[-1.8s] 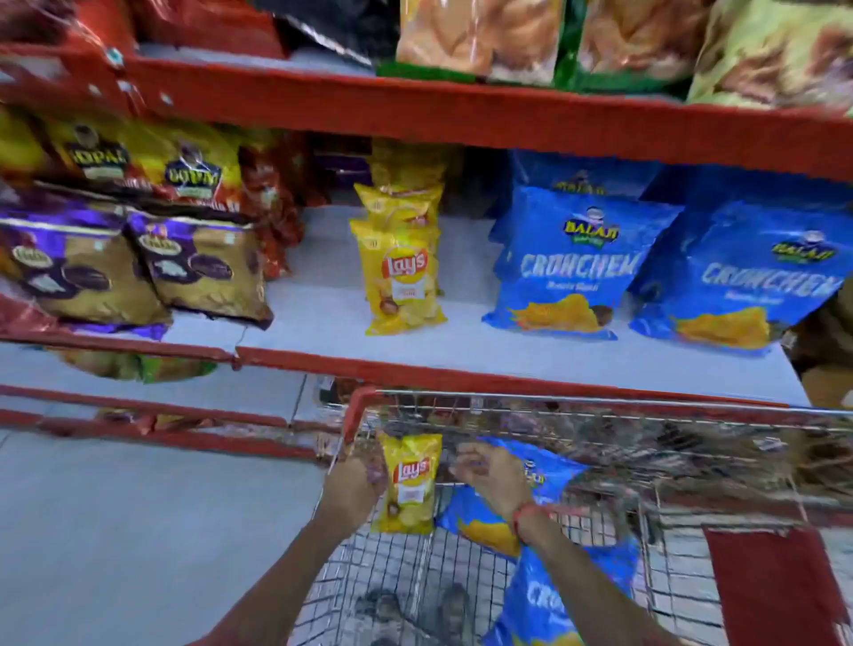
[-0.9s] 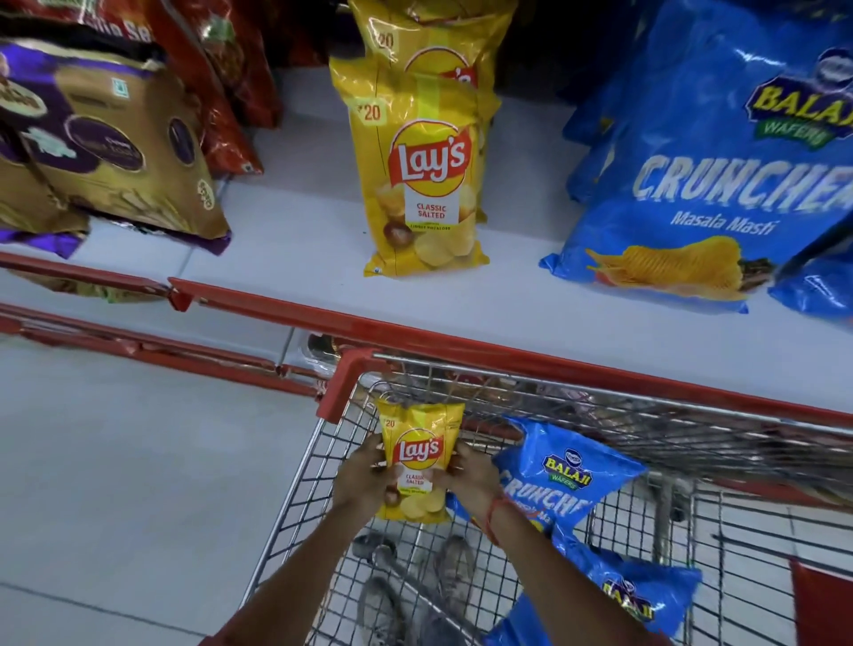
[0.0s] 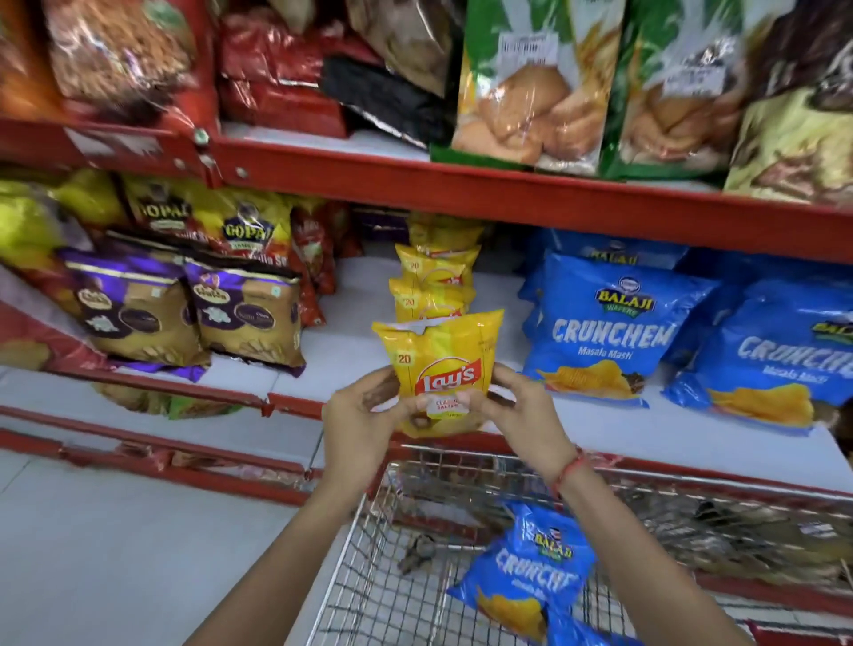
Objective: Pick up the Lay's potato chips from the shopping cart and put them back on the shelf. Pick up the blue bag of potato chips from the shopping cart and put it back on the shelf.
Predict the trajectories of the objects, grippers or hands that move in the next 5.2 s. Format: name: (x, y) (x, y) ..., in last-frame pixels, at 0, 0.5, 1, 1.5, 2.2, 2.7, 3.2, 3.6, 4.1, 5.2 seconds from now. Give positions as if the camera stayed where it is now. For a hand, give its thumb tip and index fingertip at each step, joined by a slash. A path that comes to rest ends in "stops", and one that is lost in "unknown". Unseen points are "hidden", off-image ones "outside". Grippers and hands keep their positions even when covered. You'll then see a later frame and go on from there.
yellow Lay's chips bag: (443, 376) (451, 360) (456, 363) stops
blue Balaji Crunchem chips bag: (529, 570) (529, 570) (529, 570) (529, 570) (536, 567) (584, 553) (652, 565) (730, 421) (643, 384) (631, 387)
blue Balaji Crunchem chips bag: (586, 635) (586, 635) (586, 635) (586, 635) (586, 635) (586, 635) (586, 635) (586, 635) (586, 635) outside
left hand: (430, 401)/(418, 372) (448, 378)/(430, 362) (451, 390)/(424, 359) (499, 508)/(477, 487) (521, 580)/(506, 539) (558, 567)/(536, 546) (608, 584)/(592, 544) (675, 431)/(669, 400) (578, 381)/(579, 350) (602, 625)/(586, 601)
right hand: (458, 395)/(456, 374) (467, 372)/(471, 346) (471, 390)/(484, 351) (581, 534)/(588, 539) (560, 587)/(564, 559) (615, 585)/(622, 559) (707, 594)/(703, 552) (782, 452)/(787, 402) (686, 424)/(708, 386) outside

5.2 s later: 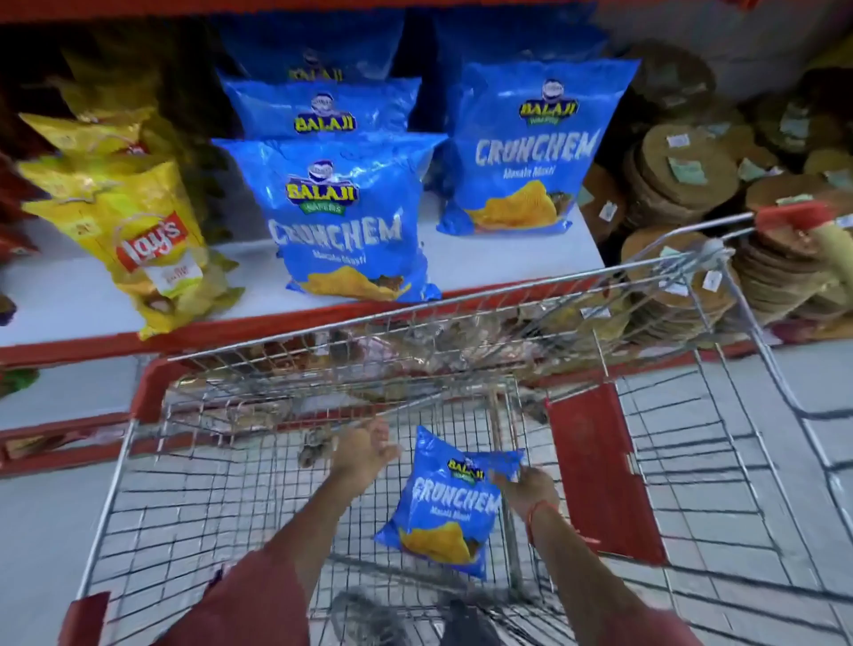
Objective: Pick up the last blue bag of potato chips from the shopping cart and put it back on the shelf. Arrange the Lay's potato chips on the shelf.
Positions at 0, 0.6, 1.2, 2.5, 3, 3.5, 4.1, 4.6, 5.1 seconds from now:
yellow Lay's chips bag: (144, 249) (144, 249) (144, 249) (144, 249) (144, 249) (144, 249) (103, 262) stops
blue Balaji Crunchem chips bag: (450, 501) (452, 486) (507, 383) (546, 194) (549, 200) stops
left hand: (400, 449)/(390, 435) (438, 480)/(421, 464) (478, 391)/(464, 369) (526, 230)/(488, 223) (366, 308)/(368, 302) (40, 305)/(107, 294) outside/(61, 258) outside/(16, 254) (164, 303)/(154, 283)
right hand: (489, 471)/(503, 483) (477, 500)/(482, 486) (538, 405)/(548, 386) (575, 225)/(595, 176) (469, 284)/(468, 270) (212, 235)/(231, 259) (148, 242)/(165, 275) (133, 238)/(163, 273) (295, 289)/(301, 300)

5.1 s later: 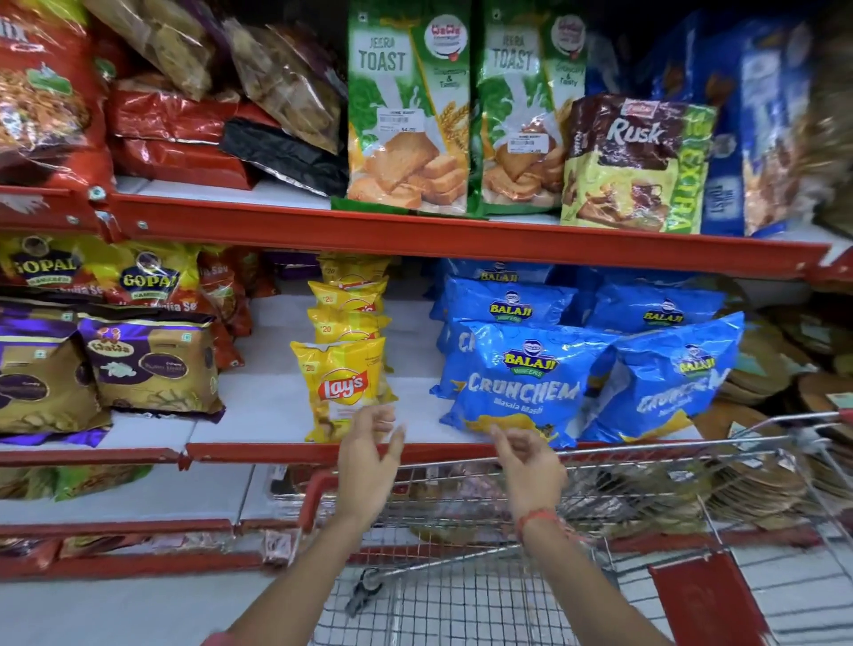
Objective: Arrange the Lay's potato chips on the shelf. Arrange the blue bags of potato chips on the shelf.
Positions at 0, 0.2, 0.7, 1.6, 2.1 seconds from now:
left hand: (402, 427)/(394, 411) (475, 417)/(453, 384) (483, 410)/(462, 380) (662, 420)/(617, 388) (640, 402)/(615, 372)
right hand: (492, 429)/(496, 438) (545, 430)/(578, 425) (540, 398)/(536, 399) (695, 396)/(733, 379) (666, 411)/(686, 407)

